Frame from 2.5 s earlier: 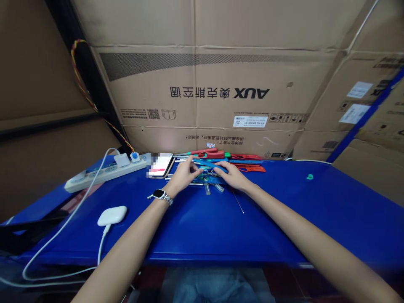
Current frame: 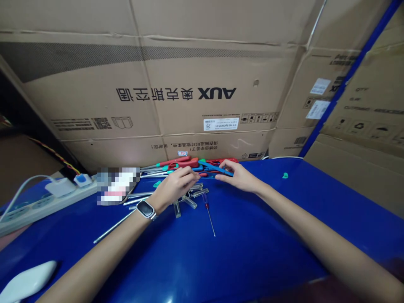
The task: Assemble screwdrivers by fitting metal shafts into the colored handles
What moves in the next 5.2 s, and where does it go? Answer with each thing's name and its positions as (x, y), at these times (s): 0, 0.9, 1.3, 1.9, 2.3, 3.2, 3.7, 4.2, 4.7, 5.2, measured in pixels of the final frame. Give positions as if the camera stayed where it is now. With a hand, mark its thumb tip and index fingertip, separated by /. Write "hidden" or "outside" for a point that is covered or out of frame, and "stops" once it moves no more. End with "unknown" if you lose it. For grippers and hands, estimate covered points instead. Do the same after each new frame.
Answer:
blue plastic handle shell: (216, 169) (220, 160) (218, 162) (225, 165) stops
red handle with metal shaft: (182, 165) (182, 165) (182, 165) (182, 165) (183, 165) (184, 208) (187, 229) (196, 223) (196, 223) (187, 233)
small green plastic collar: (165, 168) (165, 168) (165, 168) (165, 168) (165, 168) (162, 192) (174, 205) (181, 202) (181, 202) (178, 208)
left hand: (197, 181)/(200, 181) (209, 167)/(210, 167) (198, 171)/(198, 171) (170, 181)/(172, 182) (158, 189)/(160, 191) (145, 174)/(154, 188) (168, 184)/(171, 198) (169, 188)/(174, 194) stops
right hand: (215, 176)/(219, 172) (222, 165)/(221, 156) (223, 163)/(219, 160) (191, 169)/(191, 163) (189, 166)/(191, 164) (175, 205)/(178, 203) (165, 212)/(167, 220) (172, 204)/(173, 214) (168, 201)/(172, 212) (169, 213)/(168, 223)

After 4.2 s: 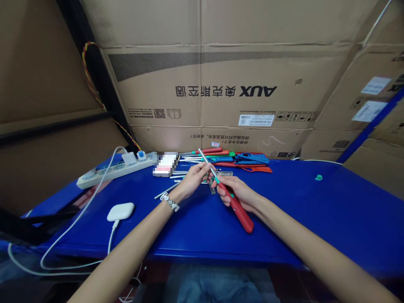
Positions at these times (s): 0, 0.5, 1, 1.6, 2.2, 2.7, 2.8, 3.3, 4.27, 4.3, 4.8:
red handle with metal shaft: (230, 198) (230, 198) (223, 203) (228, 200) (224, 199) (228, 194) (229, 194) (226, 196) (229, 192) (229, 193) (223, 179)
small green plastic collar: (217, 180) (217, 180) (215, 183) (215, 181) (214, 179) (216, 173) (217, 174) (202, 151) (196, 162) (196, 162) hidden
left hand: (213, 164)/(214, 172) (213, 165)/(214, 171) (214, 164)/(217, 172) (212, 163)/(215, 170) (211, 162)/(214, 168) (215, 164)/(219, 169) (219, 169)/(221, 173) (200, 143)/(206, 149) (197, 164)/(199, 162) (197, 166)/(199, 163) (219, 171)/(218, 172)
right hand: (216, 176)/(214, 186) (213, 173)/(213, 184) (215, 182)/(210, 191) (212, 177)/(212, 187) (214, 179)/(212, 186) (214, 168)/(211, 181) (216, 167)/(214, 182) (212, 178)/(211, 186) (218, 174)/(216, 181) (218, 174)/(216, 181) (219, 179)/(210, 164)

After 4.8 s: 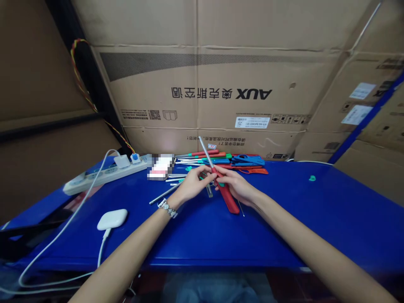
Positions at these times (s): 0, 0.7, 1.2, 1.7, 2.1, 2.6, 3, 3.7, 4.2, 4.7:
red handle with metal shaft: (221, 183) (220, 181) (216, 182) (213, 176) (210, 178) (198, 199) (203, 201) (203, 201) (198, 202) (199, 202)
small screwdriver with translucent red grip: hidden hidden hidden hidden hidden hidden hidden (234, 185) (221, 178) (221, 179)
left hand: (217, 174)/(216, 174) (219, 181)/(218, 173) (213, 173)/(209, 166) (211, 176)/(212, 159) (210, 170)/(208, 165) (205, 197)/(202, 193) (212, 203)/(212, 197) (225, 204)/(223, 199) (223, 203)/(218, 198) (222, 202)/(219, 197)
right hand: (217, 182)/(207, 167) (211, 187)/(209, 161) (214, 186)/(214, 167) (213, 186)/(210, 175) (213, 190)/(212, 179) (218, 202)/(213, 198) (225, 203)/(215, 191) (227, 180)/(233, 184) (218, 177)/(223, 175) (218, 181)/(223, 178)

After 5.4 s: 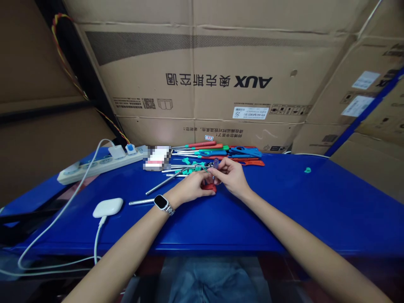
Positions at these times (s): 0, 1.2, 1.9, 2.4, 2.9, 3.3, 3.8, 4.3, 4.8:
left hand: (217, 193)/(213, 188) (226, 159)/(221, 159) (224, 161)/(220, 160) (222, 159)/(222, 159) (219, 160)/(222, 161) (220, 159)/(223, 157) stops
right hand: (208, 170)/(220, 171) (210, 171)/(213, 167) (210, 169)/(215, 168) (211, 168)/(211, 163) (213, 171)/(213, 170) stops

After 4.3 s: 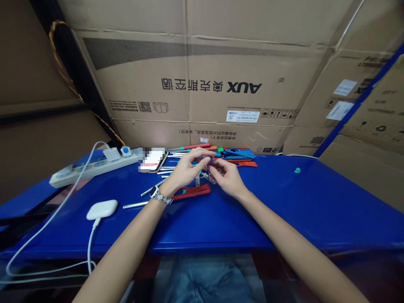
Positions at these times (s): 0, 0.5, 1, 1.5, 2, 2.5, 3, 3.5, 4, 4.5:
small screwdriver with translucent red grip: (209, 166) (205, 167) (205, 166) (211, 166) (210, 166) (207, 167) (215, 164) (230, 191) (230, 197) (230, 197)
left hand: (212, 159)/(216, 157) (211, 159)/(214, 158) (211, 159)/(214, 159) (212, 161)/(214, 158) (212, 160)/(213, 159) (212, 161)/(213, 160) (206, 166)/(205, 168) (205, 187)/(207, 189) (206, 188)/(206, 188) (201, 177)/(204, 178)
right hand: (207, 168)/(207, 169) (206, 169)/(207, 169) (206, 169)/(208, 171) (206, 169)/(207, 171) (206, 170)/(206, 172) (205, 170)/(206, 170) (212, 166)/(213, 166) (220, 182)/(226, 185) (215, 181)/(220, 180) (207, 193)/(205, 182)

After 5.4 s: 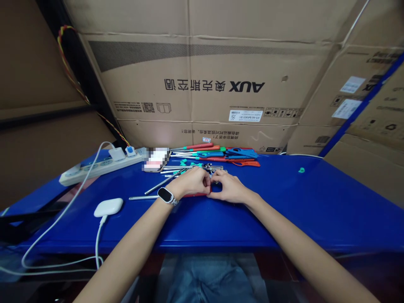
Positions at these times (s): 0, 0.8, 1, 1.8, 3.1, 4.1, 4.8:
red handle with metal shaft: (187, 194) (215, 186) (221, 196) (218, 201) (217, 199) (215, 180) (203, 163)
left hand: (206, 192)/(207, 191) (205, 158)/(204, 159) (209, 170)/(209, 170) (208, 172)/(206, 171) (208, 167)/(206, 172) (186, 179)/(186, 179) (203, 158)/(202, 162)
right hand: (208, 197)/(209, 188) (226, 154)/(219, 158) (217, 161)/(212, 168) (212, 166)/(208, 172) (213, 163)/(209, 170) (229, 155)/(227, 158) (229, 164)/(229, 163)

